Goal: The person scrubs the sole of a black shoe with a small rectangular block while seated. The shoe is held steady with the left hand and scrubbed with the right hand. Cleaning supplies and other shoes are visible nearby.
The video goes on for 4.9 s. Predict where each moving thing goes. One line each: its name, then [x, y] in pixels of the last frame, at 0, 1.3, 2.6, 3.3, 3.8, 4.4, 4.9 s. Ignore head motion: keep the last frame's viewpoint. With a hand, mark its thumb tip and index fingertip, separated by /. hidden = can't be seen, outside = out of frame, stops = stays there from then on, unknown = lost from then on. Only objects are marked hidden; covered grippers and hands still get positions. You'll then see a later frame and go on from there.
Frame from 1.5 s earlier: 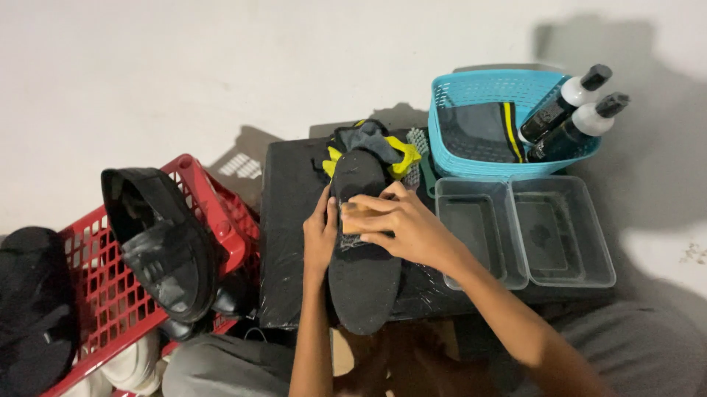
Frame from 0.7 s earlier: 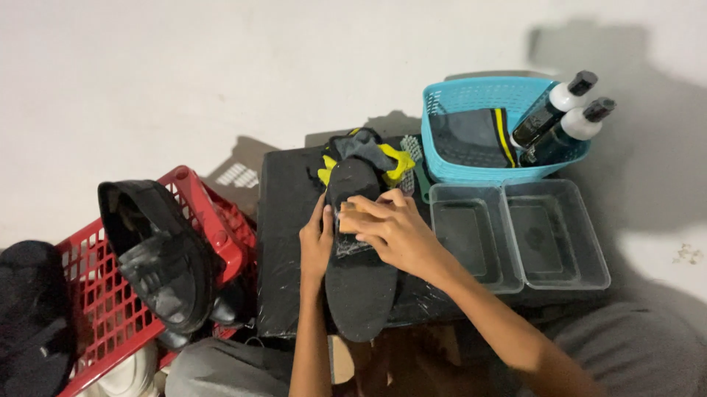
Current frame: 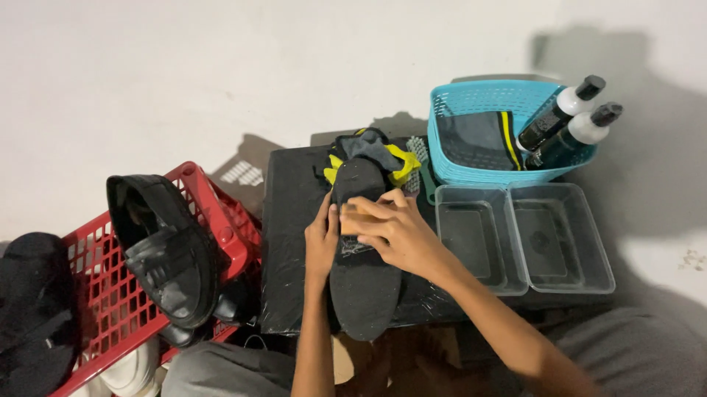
small wooden scrub brush: [356, 219] [354, 224] [358, 219] [367, 215] [375, 215] [374, 229] [381, 224]
right hand: [357, 246]/[351, 236] [361, 245]/[343, 229] [363, 237]/[346, 224] [371, 233]/[358, 222] [380, 233]/[371, 224] [381, 246]/[365, 234] [387, 244]/[371, 229]

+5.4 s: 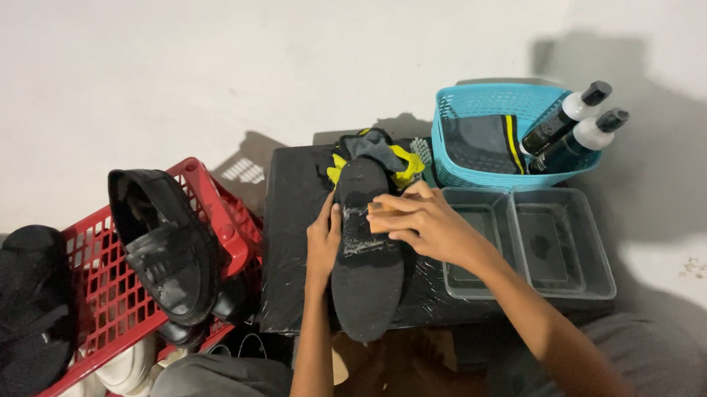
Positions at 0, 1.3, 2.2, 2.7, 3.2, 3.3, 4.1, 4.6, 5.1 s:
small wooden scrub brush: [383, 218] [361, 223] [360, 216] [358, 220] [354, 236] [356, 223] [350, 236] [357, 217] [351, 224]
right hand: [391, 236]/[374, 221] [365, 242]/[353, 229] [347, 250]/[340, 237] [343, 249]/[345, 238] [345, 250]/[354, 240] [347, 245]/[356, 235] [350, 257]/[341, 242] [361, 235]/[357, 221] [352, 226]/[348, 217]

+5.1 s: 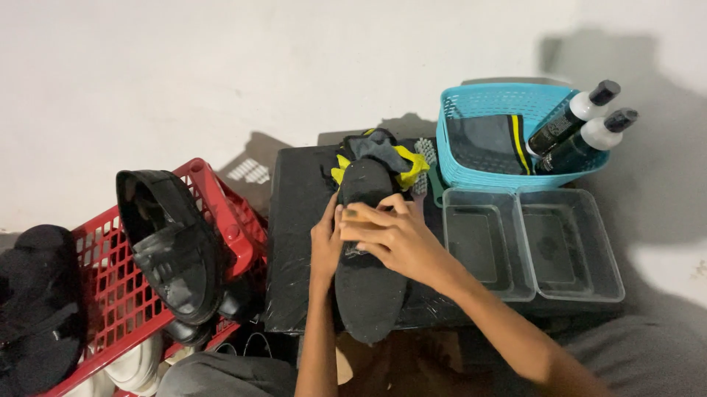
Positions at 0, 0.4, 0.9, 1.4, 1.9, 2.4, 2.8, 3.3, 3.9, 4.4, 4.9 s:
small wooden scrub brush: [356, 225] [362, 215] [359, 218] [373, 214] [376, 203] [386, 207] [386, 222] [393, 213] [388, 215] [386, 228] [377, 215]
right hand: [356, 228]/[352, 218] [362, 231]/[356, 223] [357, 227]/[352, 219] [376, 232]/[373, 230] [374, 221]/[372, 215] [390, 226]/[386, 221] [390, 238]/[380, 232] [398, 230]/[385, 222] [393, 235]/[385, 223] [393, 247]/[380, 237] [375, 237]/[371, 230]

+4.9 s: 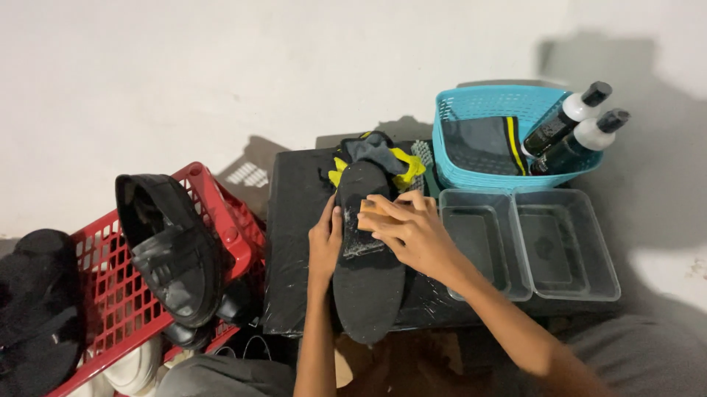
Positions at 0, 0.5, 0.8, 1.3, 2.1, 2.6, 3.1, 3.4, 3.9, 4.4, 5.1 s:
small wooden scrub brush: [374, 216] [366, 224] [366, 228] [364, 219] [361, 230] [365, 220] [364, 233] [364, 223] [365, 217] [358, 229] [353, 229]
right hand: [372, 238]/[368, 231] [369, 243]/[361, 233] [372, 239]/[361, 226] [368, 238]/[352, 222] [360, 236]/[353, 223] [370, 238]/[353, 224] [370, 251]/[354, 239] [369, 241]/[357, 230] [369, 234]/[353, 221] [366, 240]/[351, 227] [356, 249]/[342, 237]

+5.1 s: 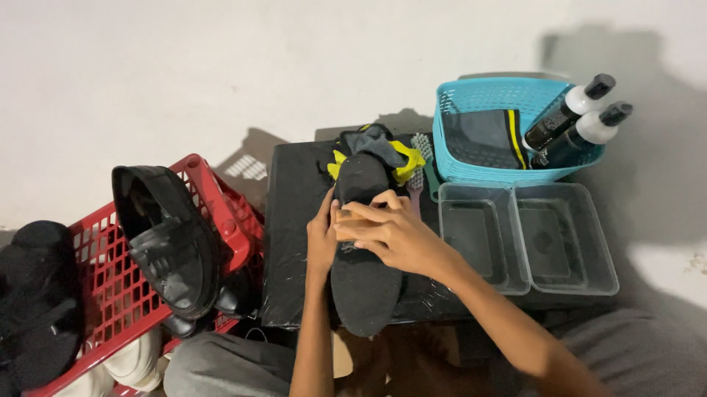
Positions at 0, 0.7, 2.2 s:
right hand: [354, 246]/[340, 232] [355, 247]/[345, 234] [371, 242]/[352, 233]

